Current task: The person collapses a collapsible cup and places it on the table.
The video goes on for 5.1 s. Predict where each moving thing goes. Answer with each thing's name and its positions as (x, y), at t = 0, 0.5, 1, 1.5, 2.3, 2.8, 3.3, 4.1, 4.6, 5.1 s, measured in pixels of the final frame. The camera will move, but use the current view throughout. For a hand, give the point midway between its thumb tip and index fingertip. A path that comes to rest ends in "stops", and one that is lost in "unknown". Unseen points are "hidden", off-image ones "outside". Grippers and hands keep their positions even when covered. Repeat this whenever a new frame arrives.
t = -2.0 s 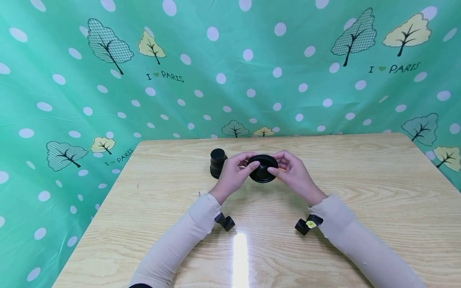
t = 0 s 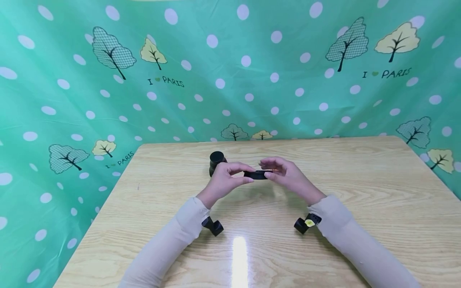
black collapsible cup: (258, 174) (260, 173) (262, 168) (261, 168) (257, 169) (253, 168) (248, 167) stops
left hand: (252, 176) (253, 177) (251, 165) (251, 166) (251, 170) (234, 161) (218, 151) (218, 152) (219, 155) (219, 156)
right hand: (260, 168) (260, 168) (262, 164) (262, 166) (257, 170) (251, 169) (246, 168) (246, 168) (245, 169) (248, 166)

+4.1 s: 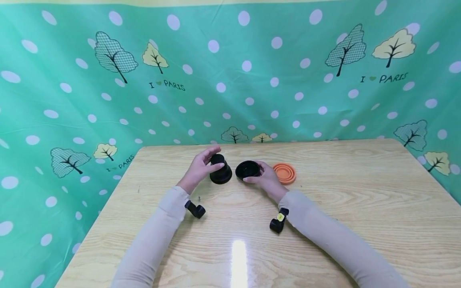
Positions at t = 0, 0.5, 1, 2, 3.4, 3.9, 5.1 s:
black collapsible cup: (220, 170) (219, 169) (221, 170) (241, 177) (253, 180) (250, 189) (249, 189)
left hand: (219, 155) (220, 158) (220, 159) (241, 170) (241, 168) (245, 174) (241, 178)
right hand: (246, 171) (246, 172) (248, 169) (250, 168) (257, 168) (253, 175) (250, 177)

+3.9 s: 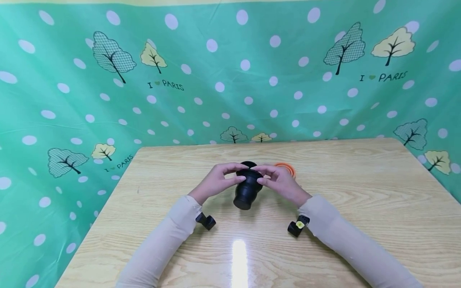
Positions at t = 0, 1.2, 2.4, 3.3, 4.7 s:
black collapsible cup: (247, 188) (247, 188) (253, 179) (255, 176) (250, 186)
right hand: (252, 175) (249, 177) (255, 168) (258, 165) (248, 179)

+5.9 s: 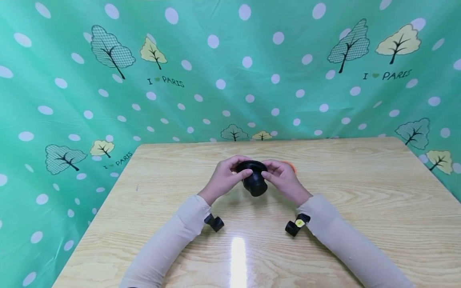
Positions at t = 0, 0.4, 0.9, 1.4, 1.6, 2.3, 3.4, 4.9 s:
left hand: (250, 167) (248, 167) (251, 172) (248, 165) (243, 159) (246, 160) (252, 170) (249, 168)
right hand: (256, 169) (255, 172) (250, 179) (253, 176) (258, 171) (260, 168) (252, 176) (256, 172)

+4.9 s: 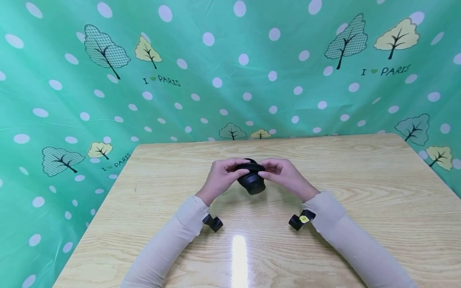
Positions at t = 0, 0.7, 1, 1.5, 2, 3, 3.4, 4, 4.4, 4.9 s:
left hand: (248, 167) (249, 167) (249, 168) (249, 168) (253, 173) (248, 168) (248, 166) (249, 175) stops

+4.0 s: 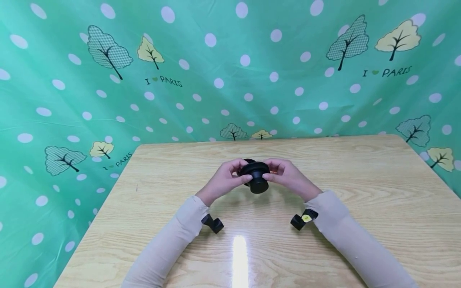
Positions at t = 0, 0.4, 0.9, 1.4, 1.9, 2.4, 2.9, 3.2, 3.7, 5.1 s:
black collapsible cup: (256, 177) (255, 178) (252, 176) (252, 174) (256, 167) (254, 168) (253, 177) (254, 179) (257, 171) (253, 176)
left hand: (250, 175) (249, 177) (248, 174) (248, 170) (247, 163) (247, 163) (250, 171) (252, 173) (250, 166) (249, 164)

